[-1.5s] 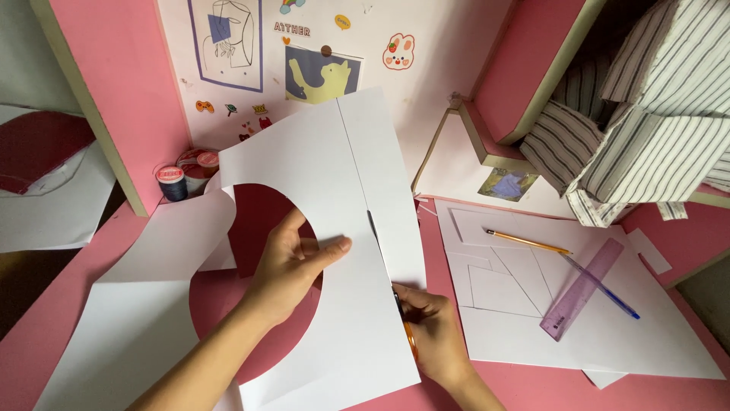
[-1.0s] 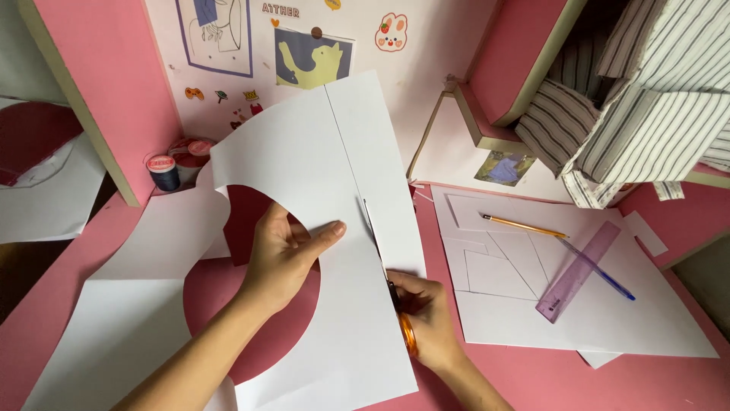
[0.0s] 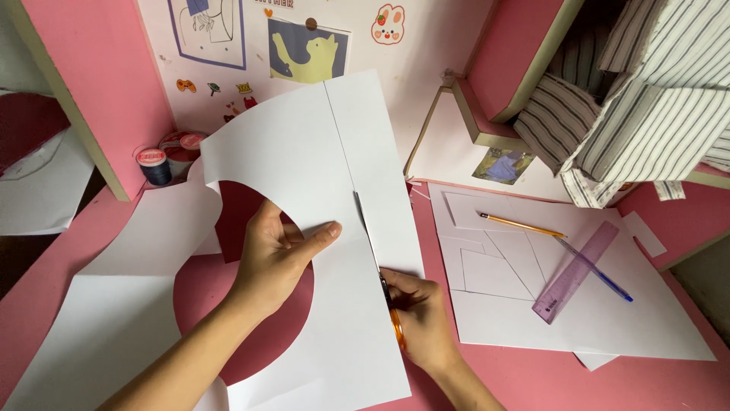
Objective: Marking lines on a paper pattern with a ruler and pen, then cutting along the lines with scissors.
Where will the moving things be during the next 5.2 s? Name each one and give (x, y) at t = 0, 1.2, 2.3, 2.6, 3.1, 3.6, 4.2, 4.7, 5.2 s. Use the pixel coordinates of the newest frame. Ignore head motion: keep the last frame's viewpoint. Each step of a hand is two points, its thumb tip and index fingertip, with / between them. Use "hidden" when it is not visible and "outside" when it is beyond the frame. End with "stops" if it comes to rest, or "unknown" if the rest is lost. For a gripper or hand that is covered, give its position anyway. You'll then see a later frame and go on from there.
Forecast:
white paper pattern with curved cutout: (334, 217) (340, 240) (339, 250) (342, 254) (357, 274) (357, 276) (359, 277) (360, 277) (372, 297)
orange-handled scissors: (387, 295) (389, 300) (388, 296) (389, 299) (397, 296) (397, 297) (396, 293) (396, 293) (409, 291)
left hand: (337, 231)/(317, 203) (336, 222)/(293, 256) (338, 226)/(283, 256) (342, 228)/(270, 256) (362, 248)/(292, 271) (361, 246)/(298, 269) (361, 247)/(290, 272) (360, 245)/(291, 270) (382, 267)/(317, 288)
right hand: (376, 313)/(356, 297) (367, 311)/(356, 281) (372, 311)/(355, 280) (360, 313)/(359, 278) (373, 307)/(365, 277) (378, 310)/(365, 273) (379, 309)/(363, 271) (376, 302)/(366, 262) (380, 292)/(379, 259)

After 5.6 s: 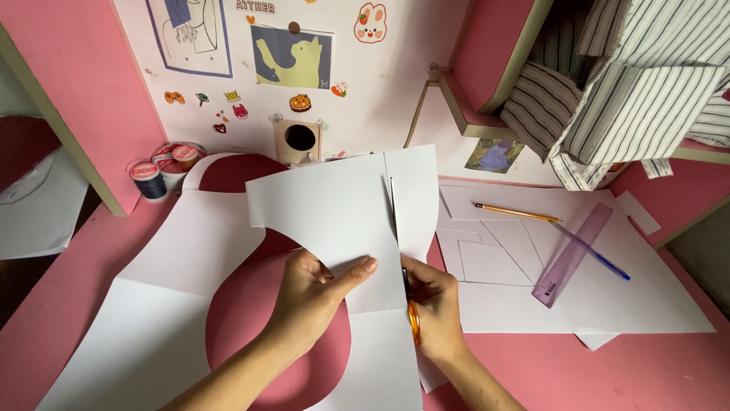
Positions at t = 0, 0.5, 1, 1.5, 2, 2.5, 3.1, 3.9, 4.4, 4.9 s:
left hand: (377, 264)/(315, 290) (376, 261)/(320, 290) (376, 261)/(314, 287) (375, 259)/(320, 286) (338, 229)/(334, 238) (360, 249)/(317, 286) (359, 249)/(312, 287) (358, 248)/(309, 288) (357, 250)/(318, 287) (355, 246)/(310, 284)
right hand: (382, 291)/(376, 253) (379, 290)/(373, 253) (385, 294)/(373, 252) (393, 300)/(370, 258) (381, 283)/(369, 268) (387, 280)/(381, 255) (387, 286)/(382, 248) (391, 292)/(381, 246) (396, 296)/(381, 246) (393, 285)/(383, 270)

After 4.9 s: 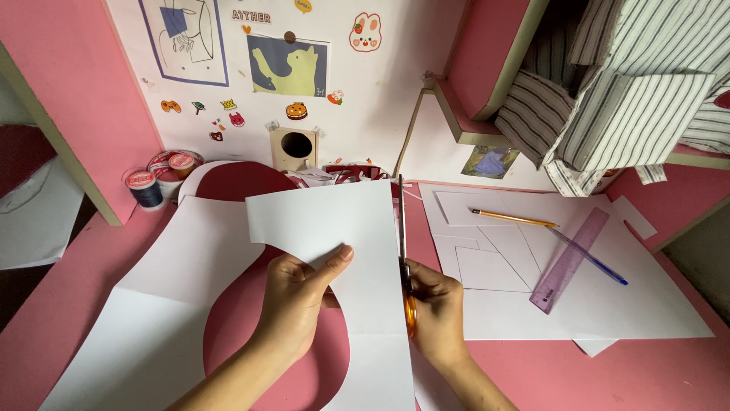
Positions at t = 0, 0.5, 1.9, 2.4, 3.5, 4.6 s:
white paper pattern with curved cutout: (372, 308) (365, 300) (337, 299) (399, 352) (462, 360) (619, 233)
orange-handled scissors: (406, 279) (423, 254) (413, 250) stops
purple transparent ruler: (569, 260) (569, 260) (569, 260) (569, 260) (569, 260) (581, 274)
left hand: (350, 255)/(304, 294) (347, 248)/(336, 250) (310, 259)/(327, 268) (341, 313)/(384, 306) (463, 326)/(463, 317) (377, 249)/(386, 243)
right hand: (389, 293)/(378, 278) (428, 280)/(427, 268) (373, 322)/(394, 227) (447, 351)/(423, 329) (548, 396)/(524, 365) (574, 256)/(595, 233)

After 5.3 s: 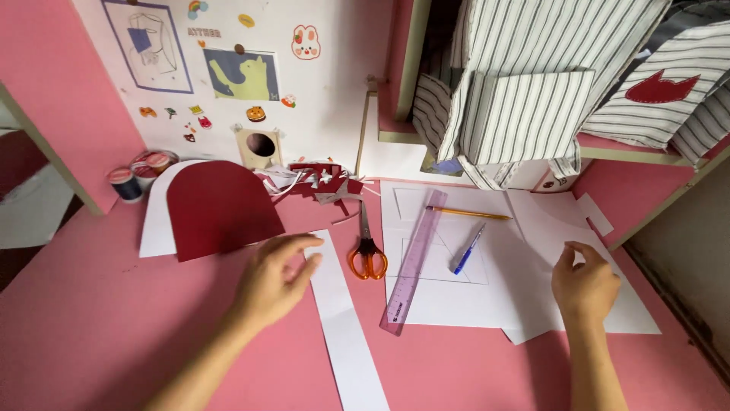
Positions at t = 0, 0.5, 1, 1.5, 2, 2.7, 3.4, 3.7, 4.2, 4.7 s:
white paper strip: (342, 325) (342, 325) (342, 325) (342, 325) (314, 329) (308, 312) (308, 312) (313, 312) (318, 312) (322, 314)
purple transparent ruler: (414, 260) (414, 260) (414, 260) (414, 260) (414, 260) (415, 260) (298, 313) (293, 319) (292, 319) (296, 324)
blue ballpoint pen: (469, 249) (469, 249) (469, 249) (469, 249) (469, 249) (469, 249) (469, 249) (469, 249) (469, 249) (463, 233)
left hand: (318, 257)/(322, 245) outside (357, 300)/(365, 254) (347, 380)/(358, 374) (293, 331)/(297, 273) (294, 309)/(299, 256) (289, 305)/(290, 246) (283, 328)/(288, 253) (275, 334)/(286, 253) (275, 333)/(283, 252)
right hand: (574, 253)/(566, 249) (413, 225)/(412, 216) (344, 236)/(345, 233) (330, 272)/(337, 267) (344, 266)/(356, 254) (411, 273)/(422, 234) (306, 305)/(307, 281) (314, 307)/(313, 284) (312, 309)/(314, 284) (428, 240)/(472, 233)

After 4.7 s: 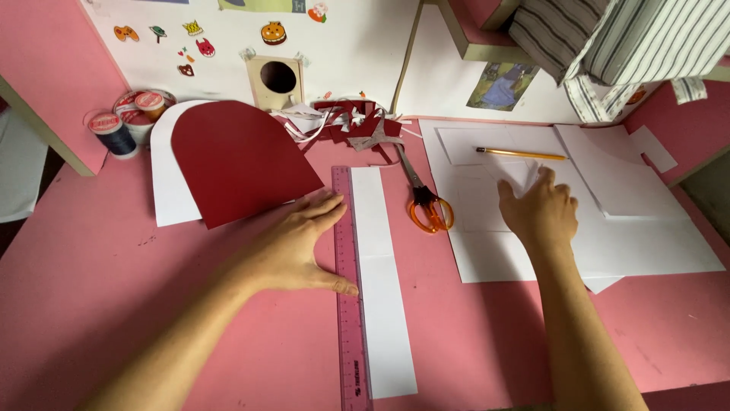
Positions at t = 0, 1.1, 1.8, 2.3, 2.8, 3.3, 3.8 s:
blue ballpoint pen: (533, 175) (387, 197) (377, 194) (383, 186) (387, 183) (393, 185) (383, 189)
right hand: (497, 184)/(542, 174) (409, 171)/(377, 204) (422, 174)/(371, 213) (411, 173)/(367, 186) (415, 172)/(369, 184) (438, 170)/(375, 175) (419, 172)/(367, 181)

